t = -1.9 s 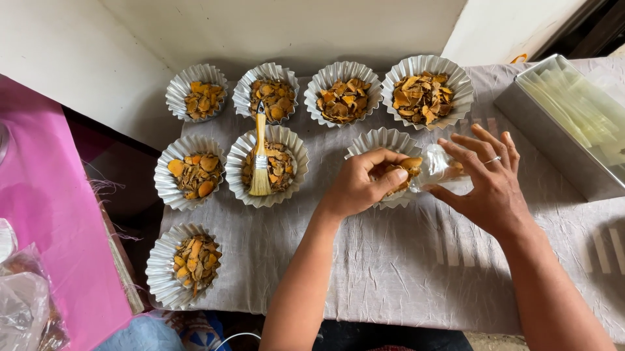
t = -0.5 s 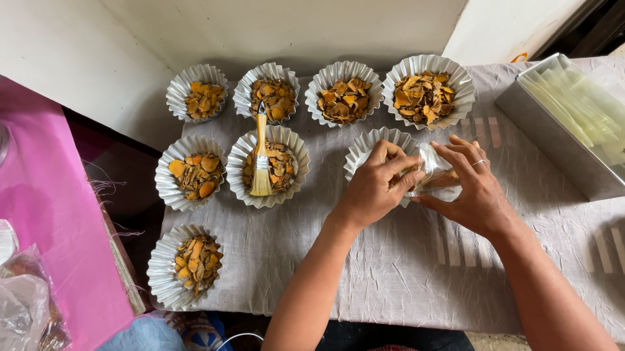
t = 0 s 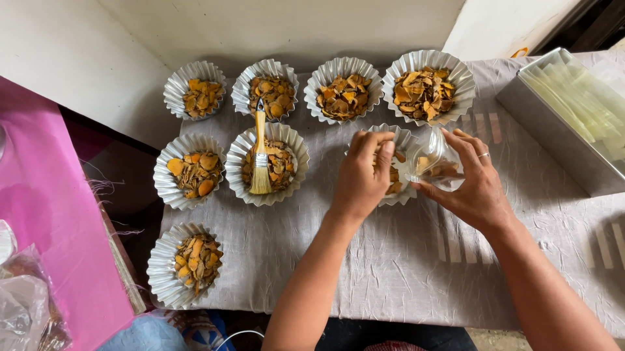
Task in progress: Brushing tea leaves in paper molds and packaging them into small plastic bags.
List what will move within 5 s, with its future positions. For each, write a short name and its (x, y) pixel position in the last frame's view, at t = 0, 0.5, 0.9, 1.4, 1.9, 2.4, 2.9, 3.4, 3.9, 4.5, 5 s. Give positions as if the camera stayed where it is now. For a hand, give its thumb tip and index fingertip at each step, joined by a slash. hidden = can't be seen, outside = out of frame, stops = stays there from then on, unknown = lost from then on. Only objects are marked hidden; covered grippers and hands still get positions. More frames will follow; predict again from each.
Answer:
small clear plastic bag: (436, 164) (475, 161) (454, 168) (450, 169) (445, 166) (443, 167) (445, 168) (445, 168) (447, 170) (475, 158) (453, 171)
handful of dried orange tea slices: (393, 180) (397, 172) (401, 166) (397, 175) (390, 168) (415, 158) (426, 164) (427, 167) hidden hidden hidden
left hand: (392, 148)/(392, 142) (409, 185)/(401, 146) (377, 176)/(396, 159) (371, 188)/(389, 171) (372, 184)/(390, 167) (423, 172)/(421, 149) (435, 172)/(431, 151) (428, 174)/(442, 146) (447, 196)/(445, 166) (428, 185)/(425, 143) (447, 198)/(441, 170)
right hand: (419, 193)/(444, 134) (443, 189)/(486, 126) (436, 194)/(463, 137) (435, 193)/(458, 138) (434, 193)/(453, 138) (423, 188)/(445, 144) (420, 185)/(444, 142) (419, 186)/(444, 142) (423, 192)/(455, 132) (443, 177)/(481, 135) (435, 197)/(459, 140)

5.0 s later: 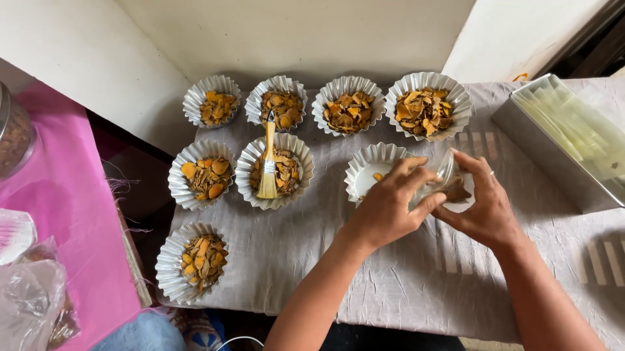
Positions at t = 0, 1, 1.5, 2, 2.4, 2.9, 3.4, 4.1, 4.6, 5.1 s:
small clear plastic bag: (449, 182) (447, 167) (453, 161) (460, 178) (476, 176) (469, 178) (463, 179) (444, 184) (441, 184) (438, 185)
pinch of dried orange tea slices: (379, 177) (379, 177) (379, 177) (379, 177) (379, 177) (406, 185) (406, 190) (409, 198) (391, 183) (422, 196)
left hand: (442, 205)/(438, 180) (427, 194)/(431, 189) (420, 187)/(419, 162) (438, 199)/(434, 186) (408, 176)/(409, 159) (387, 192)/(391, 196) (384, 200)/(393, 192) (403, 205)/(403, 190) (395, 191)/(395, 182) (430, 185)/(426, 168)
right hand: (433, 207)/(455, 154) (482, 175)/(480, 169) (498, 164)/(486, 168) (436, 206)/(500, 143) (451, 201)/(490, 145) (447, 199)/(483, 145) (446, 203)/(480, 148) (432, 209)/(452, 155) (428, 212)/(447, 155) (420, 207)/(443, 153)

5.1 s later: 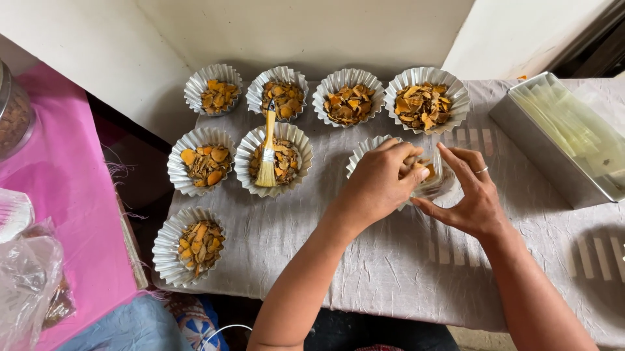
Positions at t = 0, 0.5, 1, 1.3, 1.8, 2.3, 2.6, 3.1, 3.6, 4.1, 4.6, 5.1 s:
small clear plastic bag: (434, 176) (443, 169) (435, 171) (434, 173) (435, 173) (435, 173) (436, 173) (436, 173) (434, 175) (443, 186) (445, 197) (436, 206)
left hand: (425, 174)/(422, 158) (365, 183)/(387, 171) (375, 183)/(387, 188) (392, 157)/(393, 165) (402, 159)/(400, 165) (369, 183)/(371, 187) (386, 184)/(386, 183) (382, 190)/(384, 191) (422, 169)/(422, 170) (425, 198)/(426, 182) (425, 198)/(424, 181) (414, 196)/(409, 197)
right hand: (415, 198)/(440, 145) (432, 191)/(459, 138) (425, 197)/(450, 143) (425, 199)/(448, 145) (424, 201)/(449, 145) (425, 196)/(450, 144) (424, 197)/(450, 145) (424, 196)/(449, 145) (421, 198)/(447, 146) (426, 205)/(453, 151) (453, 187)/(436, 179) (451, 196)/(432, 191)

